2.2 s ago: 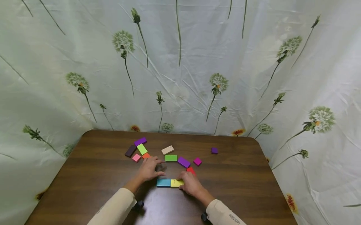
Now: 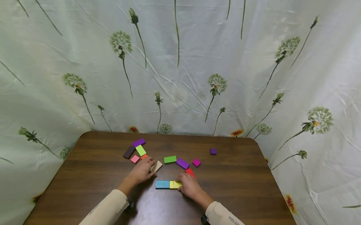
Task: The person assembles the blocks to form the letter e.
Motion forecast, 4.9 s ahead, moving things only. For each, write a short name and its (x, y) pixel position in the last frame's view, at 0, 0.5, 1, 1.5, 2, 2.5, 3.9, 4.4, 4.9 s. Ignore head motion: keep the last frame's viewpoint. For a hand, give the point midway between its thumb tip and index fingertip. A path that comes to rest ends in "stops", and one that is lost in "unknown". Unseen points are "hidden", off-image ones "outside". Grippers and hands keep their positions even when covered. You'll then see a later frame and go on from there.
orange rectangular block: (145, 157) (145, 157) (145, 157) (145, 157) (145, 157) (148, 158) (146, 177) stops
left hand: (153, 170) (150, 173) (151, 171) (152, 171) (152, 170) (147, 162) (144, 178) stops

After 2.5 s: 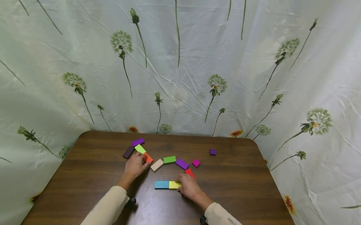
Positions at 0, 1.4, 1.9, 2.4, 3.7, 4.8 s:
orange rectangular block: (148, 158) (146, 177) stops
left hand: (146, 162) (143, 178) stops
right hand: (175, 188) (175, 188) (175, 188) (175, 188) (175, 187) (193, 164)

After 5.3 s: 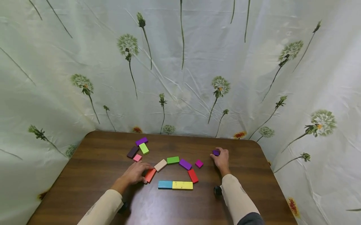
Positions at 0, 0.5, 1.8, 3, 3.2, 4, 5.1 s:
small purple square block: (216, 153) (216, 152) (208, 160) (170, 173) (165, 175) (154, 181) (154, 184)
right hand: (213, 153) (214, 153) (204, 162) (167, 175) (162, 177) (152, 183) (152, 186)

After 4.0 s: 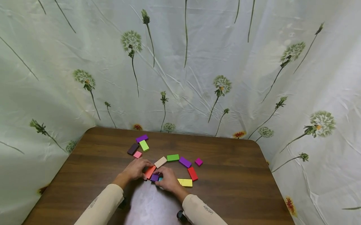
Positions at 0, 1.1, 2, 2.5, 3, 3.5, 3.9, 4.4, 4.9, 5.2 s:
right hand: (152, 180) (152, 183) (153, 184) (156, 181) (172, 184) stops

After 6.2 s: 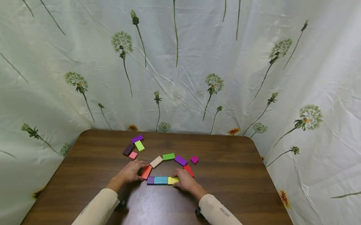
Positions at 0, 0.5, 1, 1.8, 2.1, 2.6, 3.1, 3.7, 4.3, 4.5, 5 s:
dark brown rectangular block: (129, 149) (129, 149) (129, 149) (131, 149) (129, 151) (119, 157) (130, 171) (139, 187) (141, 188) stops
left hand: (143, 174) (143, 173) (141, 171) (127, 150) (125, 151) (117, 159) (128, 174) (137, 190) stops

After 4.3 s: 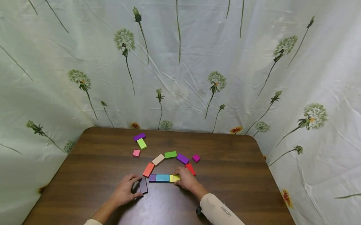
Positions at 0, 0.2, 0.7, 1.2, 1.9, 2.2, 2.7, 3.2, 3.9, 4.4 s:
left hand: (140, 188) (140, 188) (141, 188) (142, 189) (142, 189) (142, 189) (141, 186) (136, 155) (139, 146) (140, 145)

